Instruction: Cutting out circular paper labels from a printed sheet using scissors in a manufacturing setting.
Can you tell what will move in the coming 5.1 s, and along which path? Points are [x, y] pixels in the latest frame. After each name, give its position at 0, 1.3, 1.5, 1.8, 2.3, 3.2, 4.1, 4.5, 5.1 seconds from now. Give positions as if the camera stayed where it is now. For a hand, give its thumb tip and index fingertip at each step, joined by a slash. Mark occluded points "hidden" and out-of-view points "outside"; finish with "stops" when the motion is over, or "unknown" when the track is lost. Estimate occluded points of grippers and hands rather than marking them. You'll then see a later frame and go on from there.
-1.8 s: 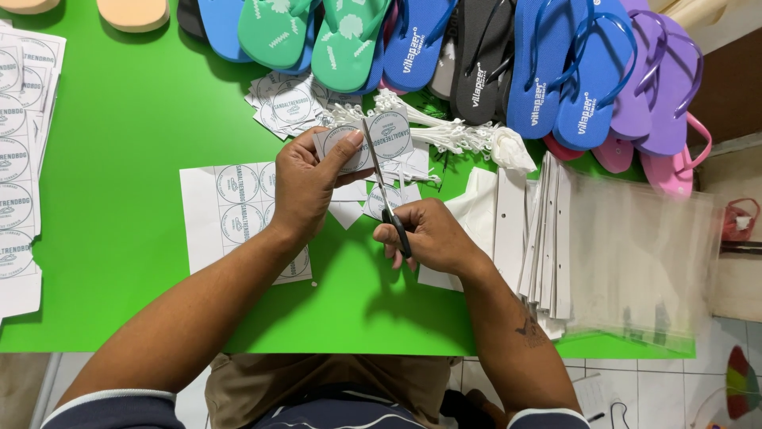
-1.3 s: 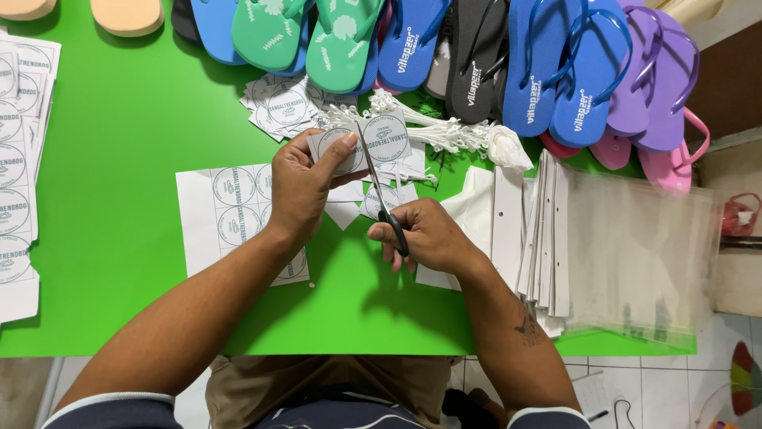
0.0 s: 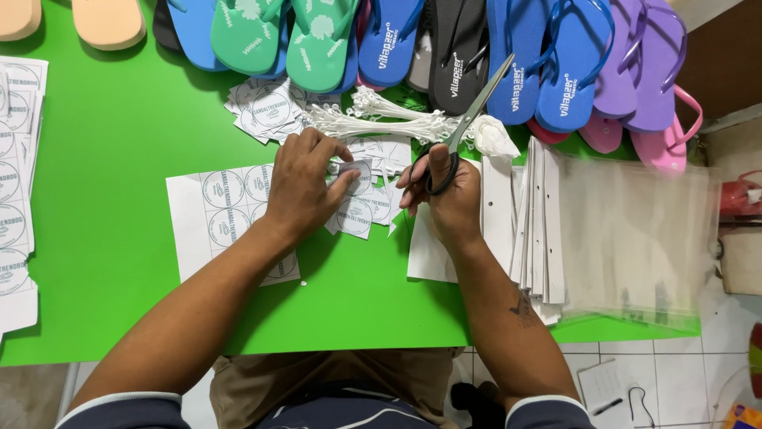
black-handled scissors: [456, 137] [556, 75] [564, 72] [541, 67] [514, 64] [391, 122] stops
paper label with round logo: [350, 174] [397, 23] [419, 60] [417, 89] [407, 66] [350, 24] stops
left hand: [353, 171]/[344, 158] [393, 50]/[382, 42] [410, 79]/[404, 67] [426, 92]/[418, 85] [409, 70]/[404, 79] [357, 22]/[325, 52] [356, 23]/[323, 45] stops
right hand: [444, 142]/[416, 179] [532, 68]/[471, 83] [461, 68]/[485, 61] [435, 85]/[475, 62] [454, 84]/[441, 94] [379, 148]/[377, 177] [376, 149]/[381, 184] stops

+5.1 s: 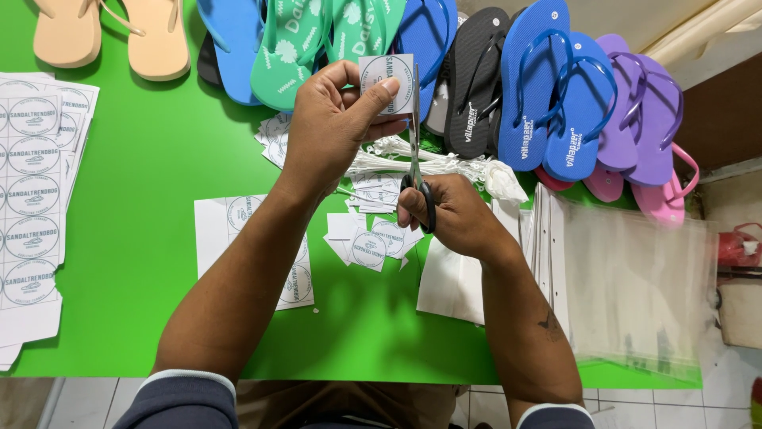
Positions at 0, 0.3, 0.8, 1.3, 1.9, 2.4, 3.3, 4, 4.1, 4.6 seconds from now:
left hand: [393, 82]/[360, 99] [393, 83]/[364, 98] [391, 81]/[361, 97] [391, 75]/[388, 89] [389, 75]/[386, 88] [389, 75]/[387, 84] [394, 79]/[393, 88] stops

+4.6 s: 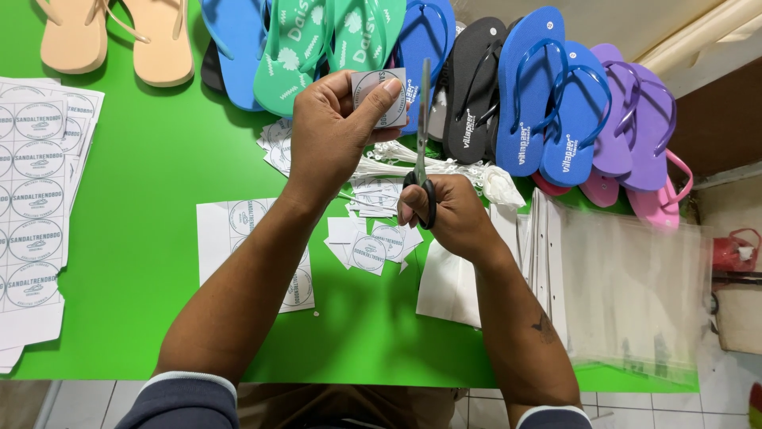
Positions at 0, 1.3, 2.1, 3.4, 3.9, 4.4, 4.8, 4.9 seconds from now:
black-handled scissors: [420, 161] [498, 132] [409, 176] [407, 175] stops
paper label with round logo: [379, 98] [399, 113] [379, 93] [379, 94] [377, 93] stops
left hand: [398, 87]/[395, 96] [416, 113]/[409, 118] [394, 95]/[385, 93] [393, 95]/[382, 98] [392, 93]/[379, 96] [391, 91]/[383, 87] [388, 84]/[387, 84] [388, 84]/[387, 84]
right hand: [404, 187]/[403, 218] [452, 152]/[427, 163] [399, 204]/[390, 233] [393, 203]/[392, 236] [392, 204]/[393, 238] stops

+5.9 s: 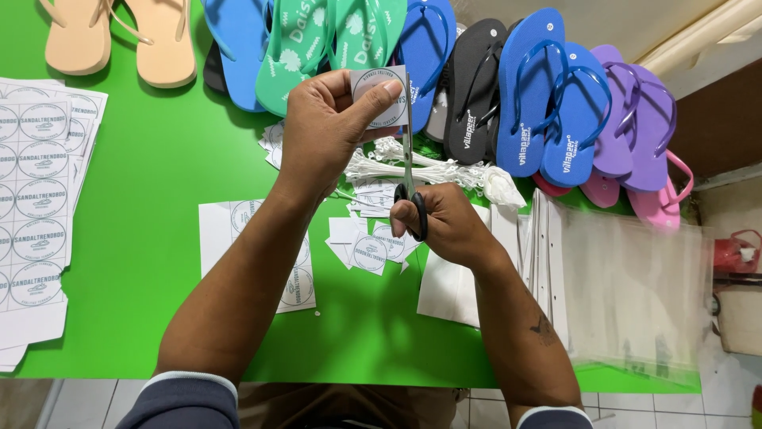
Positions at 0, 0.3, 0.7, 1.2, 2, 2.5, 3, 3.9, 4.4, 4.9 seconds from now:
black-handled scissors: [408, 170] [409, 170] [409, 169] [410, 168] [413, 166] [506, 154] [530, 145] [541, 146] [542, 145] [536, 146]
paper label with round logo: [380, 97] [380, 96] [380, 97] [382, 98] [388, 103] [414, 133] [429, 134] [429, 137] [321, 83] [299, 136]
left hand: [396, 88]/[394, 92] [395, 87]/[393, 92] [398, 90]/[394, 92] [399, 91]/[396, 95] [405, 95]/[400, 102] [423, 131]/[413, 133] [362, 55]/[411, 107] [422, 140]/[414, 140] [314, 83]/[311, 90] [298, 138]/[287, 118]
right hand: [393, 205]/[394, 234] [393, 203]/[395, 234] [391, 203]/[395, 233] [392, 202]/[396, 232] [393, 199]/[400, 229] [426, 166]/[456, 150] [444, 152]/[477, 144] [466, 136]/[489, 138] [469, 139]/[488, 142] [460, 143]/[482, 142]

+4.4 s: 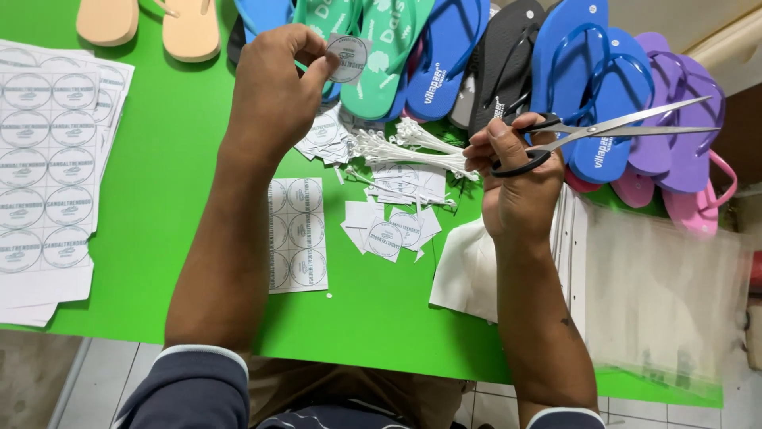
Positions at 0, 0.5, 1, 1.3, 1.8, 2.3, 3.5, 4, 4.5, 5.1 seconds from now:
black-handled scissors: [577, 133] [570, 134] [560, 128] [519, 125] [507, 124] [568, 121] [600, 113] [614, 114] [640, 119] [597, 127]
paper label with round logo: [346, 58] [321, 115] [317, 124] [314, 130] stops
paper label with round logo: [383, 240] [383, 240] [383, 240] [383, 240] [383, 240] [387, 242] [399, 210] [481, 137] [475, 129] [468, 124]
left hand: [338, 59]/[335, 66] [320, 117]/[310, 96] [402, 96]/[375, 74] [485, 235]/[490, 138] [474, 218]/[491, 133] [374, 222]/[388, 223] [389, 240]/[400, 212] [473, 135]/[463, 144] [467, 132]/[456, 133] [481, 125]/[472, 117]
right hand: [497, 124]/[518, 128] [488, 127]/[511, 127] [496, 130]/[477, 135] [477, 150]/[465, 188] [457, 159]/[455, 168] [516, 133]/[497, 150] [542, 126]/[518, 142] [526, 124]/[525, 129] [558, 110]/[547, 121] [487, 134]/[521, 126]

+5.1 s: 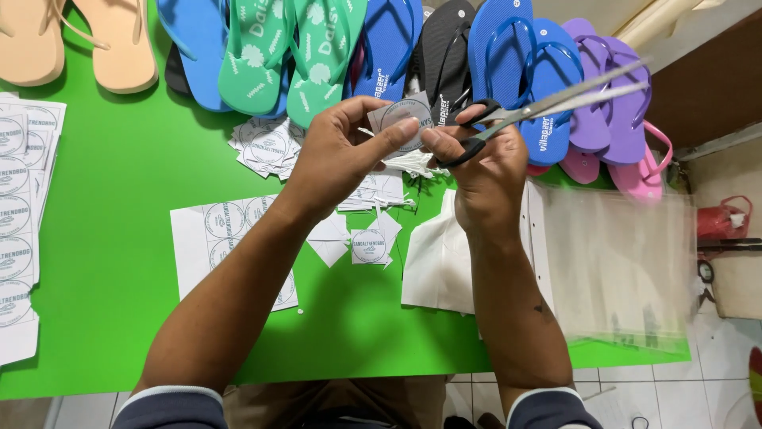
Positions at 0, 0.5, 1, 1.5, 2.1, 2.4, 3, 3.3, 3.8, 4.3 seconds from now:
black-handled scissors: [524, 114] [517, 119] [432, 127] [389, 157] stops
paper label with round logo: [402, 125] [407, 113] [359, 74] [347, 68] stops
left hand: [415, 125]/[408, 118] [410, 120]/[405, 129] [374, 86]/[366, 99] [359, 76]/[362, 77] [363, 78]/[333, 107] [366, 81]/[332, 110] [365, 79]/[343, 101] [362, 78]/[359, 87] [360, 76]/[362, 78] [359, 76]/[362, 75]
right hand: [426, 132]/[457, 121] [424, 132]/[453, 122] [416, 163]/[390, 174] [370, 182]/[370, 206] [367, 182]/[373, 206] [366, 181]/[375, 210] stops

